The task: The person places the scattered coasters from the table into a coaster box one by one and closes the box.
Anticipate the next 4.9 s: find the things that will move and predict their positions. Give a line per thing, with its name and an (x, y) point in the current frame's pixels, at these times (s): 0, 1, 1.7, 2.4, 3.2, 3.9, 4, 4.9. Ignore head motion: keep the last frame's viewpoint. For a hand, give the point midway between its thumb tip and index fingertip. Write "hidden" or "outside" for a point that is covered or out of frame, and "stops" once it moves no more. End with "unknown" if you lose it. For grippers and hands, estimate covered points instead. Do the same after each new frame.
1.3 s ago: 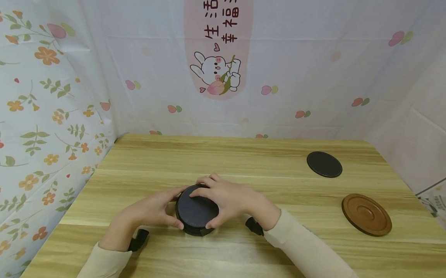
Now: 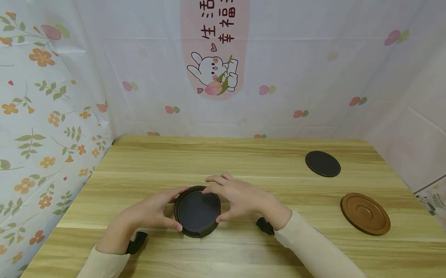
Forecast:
right hand: (211, 208) (261, 189) (297, 169) (315, 162) (322, 162) (321, 166) stops

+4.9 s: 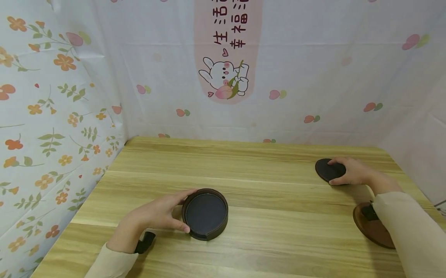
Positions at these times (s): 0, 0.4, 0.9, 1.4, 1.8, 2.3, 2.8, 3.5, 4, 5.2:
black round coaster: (332, 171) (332, 170) (330, 171) (324, 173) (316, 175) (304, 178) (284, 183) (250, 192) (224, 200) (204, 210)
right hand: (331, 174) (331, 173) (330, 175) (323, 177) (315, 180) (304, 184) (284, 189) (251, 200) (226, 208) (206, 217)

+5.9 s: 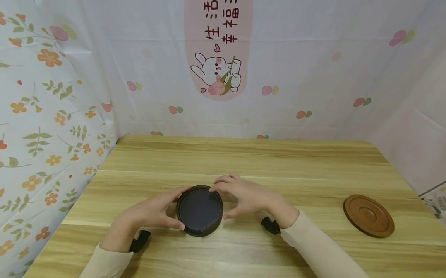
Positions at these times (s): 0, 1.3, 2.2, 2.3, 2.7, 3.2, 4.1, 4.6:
brown round wooden lid: (369, 215) (369, 215) (369, 215) (369, 215) (369, 215) (368, 217) (357, 213) (337, 204)
right hand: (218, 206) (305, 188) (354, 204) (356, 207) (359, 211) (363, 218) (354, 215) (334, 207)

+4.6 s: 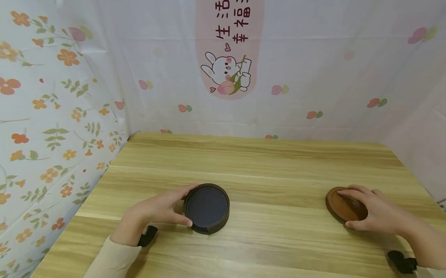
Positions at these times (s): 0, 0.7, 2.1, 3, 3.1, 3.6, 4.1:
brown round wooden lid: (348, 206) (316, 193) (271, 185) (231, 193) (227, 194) (207, 202) (205, 203)
right hand: (344, 210) (313, 197) (268, 190) (228, 200) (224, 201) (206, 210) (203, 212)

